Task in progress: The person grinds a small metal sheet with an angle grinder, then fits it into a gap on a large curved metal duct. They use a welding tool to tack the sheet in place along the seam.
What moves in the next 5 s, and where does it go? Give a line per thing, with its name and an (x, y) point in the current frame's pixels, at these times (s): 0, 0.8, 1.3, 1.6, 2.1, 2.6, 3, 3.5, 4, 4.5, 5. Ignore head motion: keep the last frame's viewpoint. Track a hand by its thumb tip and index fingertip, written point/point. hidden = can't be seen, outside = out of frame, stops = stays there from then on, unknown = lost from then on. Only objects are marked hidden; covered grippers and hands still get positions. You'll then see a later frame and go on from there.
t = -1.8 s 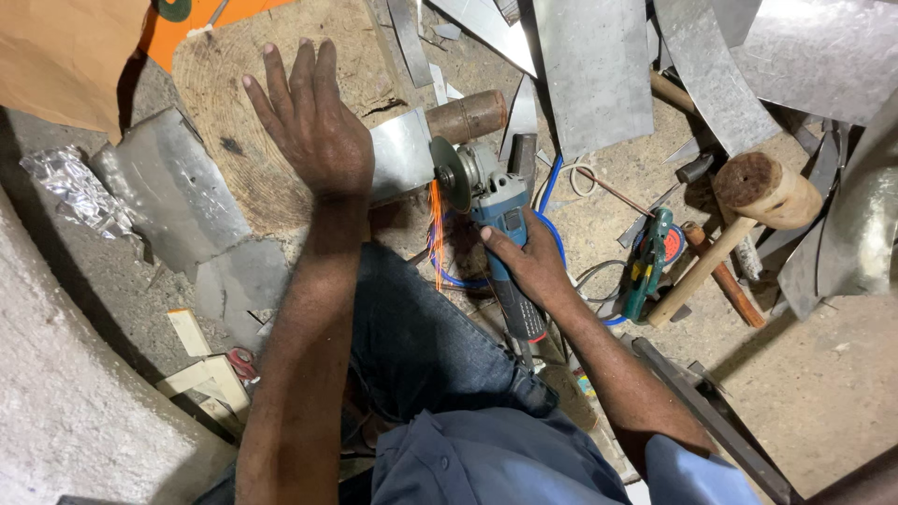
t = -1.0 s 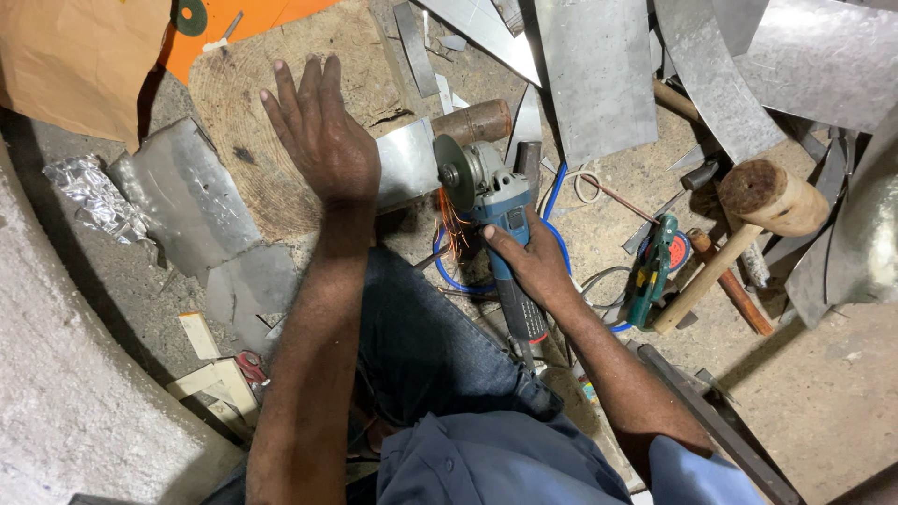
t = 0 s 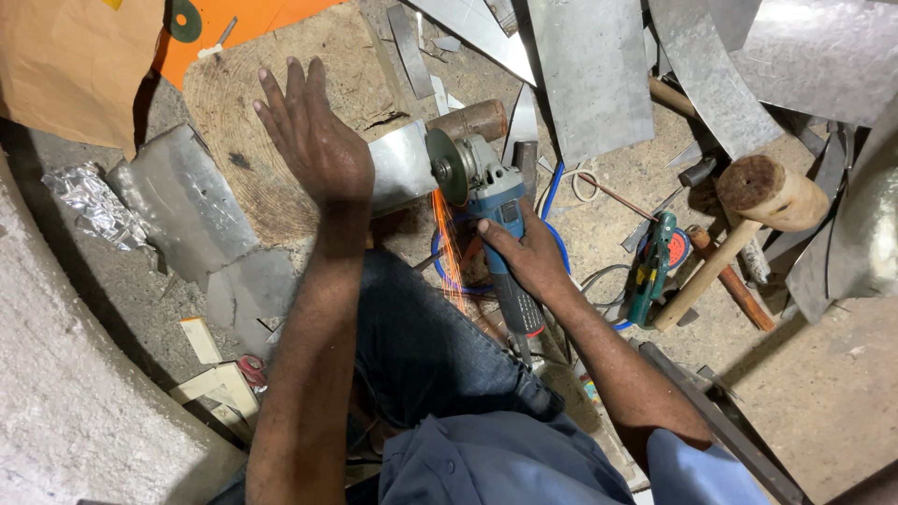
blue angle grinder: (501, 220) (499, 213) (498, 213) (497, 211) (498, 207) (497, 207) (496, 204) stops
right hand: (483, 226)/(501, 199) (483, 222)/(499, 195) (481, 220)/(504, 191) (481, 217)/(502, 188) (482, 216)/(497, 189) (477, 213)/(502, 183) (478, 211)/(493, 187) (474, 204)/(493, 176) (473, 210)/(488, 188) (473, 205)/(487, 184) (471, 202)/(482, 183)

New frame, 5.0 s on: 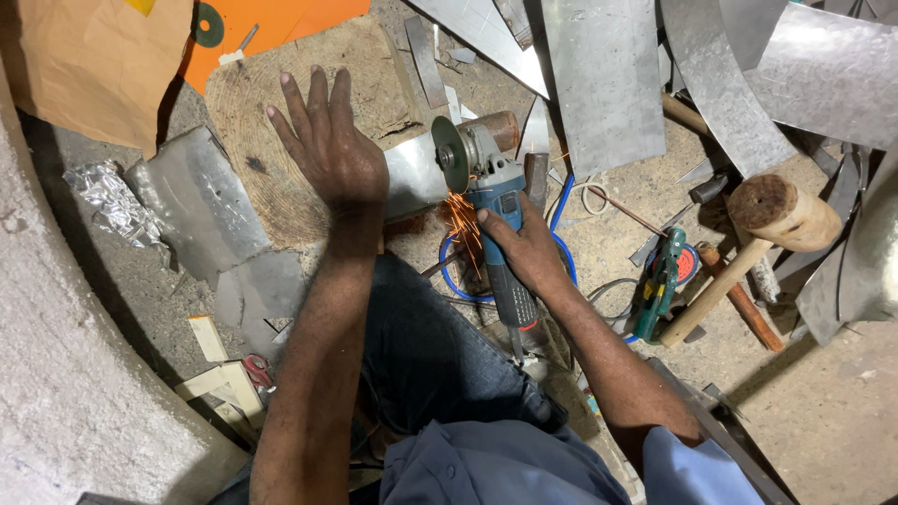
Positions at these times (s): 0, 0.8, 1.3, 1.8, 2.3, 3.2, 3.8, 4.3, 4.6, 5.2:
blue angle grinder: (502, 212) (518, 206) (582, 307) (583, 331) (578, 330) (525, 218) (509, 215) (566, 279) (522, 275) (518, 273)
small curved metal sheet: (401, 177) (401, 178) (388, 191) (384, 194) (358, 183) (375, 197) stops
left hand: (333, 121)/(338, 73) (335, 118)/(336, 73) (363, 151)/(343, 135) (382, 245)/(357, 187) (331, 206)/(337, 209) (355, 210)/(338, 201) (353, 213)/(337, 206) (354, 216)/(339, 212) stops
right hand: (481, 213)/(493, 194) (510, 206)/(509, 194) (580, 306)/(571, 312) (586, 331)/(579, 336) (571, 338)/(576, 321) (519, 259)/(547, 174) (516, 259)/(528, 177) (536, 301)/(578, 239) (501, 299)/(528, 257) (494, 298)/(534, 246)

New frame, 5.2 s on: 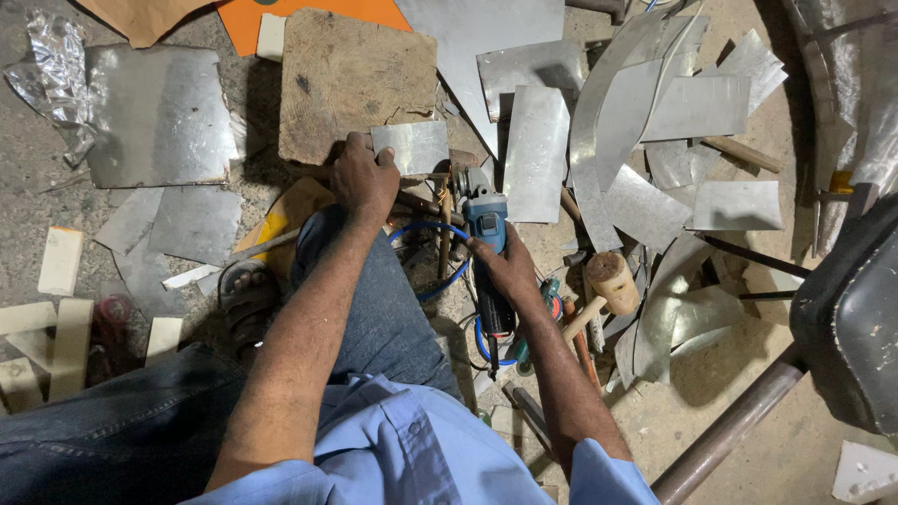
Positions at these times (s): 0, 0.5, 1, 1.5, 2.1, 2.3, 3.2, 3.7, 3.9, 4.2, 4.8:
blue angle grinder: (488, 236) (489, 243) (486, 202) (494, 197) (521, 285) (523, 285) (513, 307) (511, 297) (509, 295) (513, 292) (500, 279)
small curved metal sheet: (410, 147) (411, 148) (408, 149) (405, 147) (368, 126) (375, 134) (410, 132) (417, 151) stops
left hand: (389, 153)/(372, 150) (390, 153)/(371, 149) (388, 155)/(371, 151) (386, 151)/(369, 147) (342, 134)/(334, 109) (344, 148)/(347, 127) (419, 99)/(417, 92) (399, 191)/(428, 104) (401, 199)/(423, 106) (403, 192)/(430, 107) unknown
right hand: (472, 244)/(498, 226) (472, 248)/(489, 232) (471, 211)/(499, 194) (478, 218)/(512, 182) (507, 290)/(521, 280) (511, 290)/(523, 281) (501, 311)/(510, 303) (500, 300)/(504, 295) (498, 299)/(502, 292) (503, 297)/(510, 288) (484, 281)/(495, 270)

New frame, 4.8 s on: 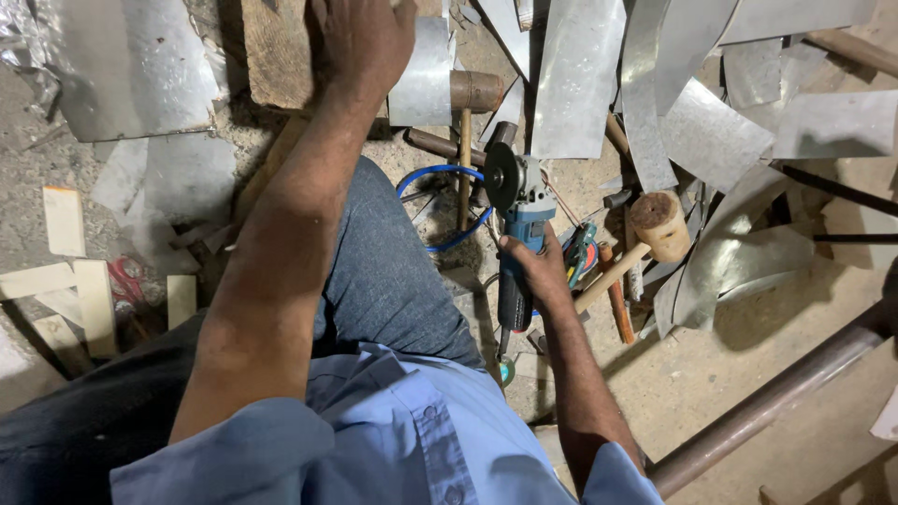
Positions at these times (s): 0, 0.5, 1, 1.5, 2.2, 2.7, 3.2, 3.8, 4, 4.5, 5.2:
blue angle grinder: (525, 238) (513, 220) (500, 209) (498, 206) (497, 203) stops
right hand: (505, 242)/(519, 225) (502, 216)/(512, 207) (487, 207)/(495, 197) (486, 204)/(496, 193) (484, 202)/(498, 190) (481, 201)/(490, 194) (478, 203)/(488, 194) (472, 204)/(481, 194) (471, 202)/(480, 194) (473, 202)/(484, 193) (472, 199)/(486, 189)

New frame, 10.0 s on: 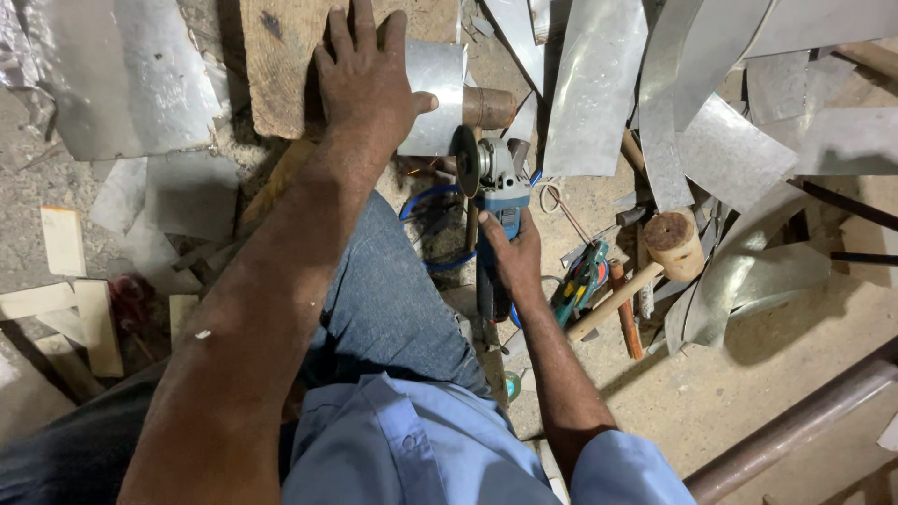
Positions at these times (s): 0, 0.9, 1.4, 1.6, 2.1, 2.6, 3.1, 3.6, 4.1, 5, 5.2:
blue angle grinder: (504, 216) (503, 217) (503, 211) (506, 211) (506, 209) (505, 203) (503, 223) (508, 223) (509, 197) stops
right hand: (483, 216)/(497, 202) (484, 217)/(502, 201) (483, 211)/(500, 197) (485, 211)/(499, 196) (484, 208)/(501, 196) (483, 204)/(499, 190) (483, 223)/(504, 205) (495, 219)/(509, 206) (490, 195)/(512, 181) stops

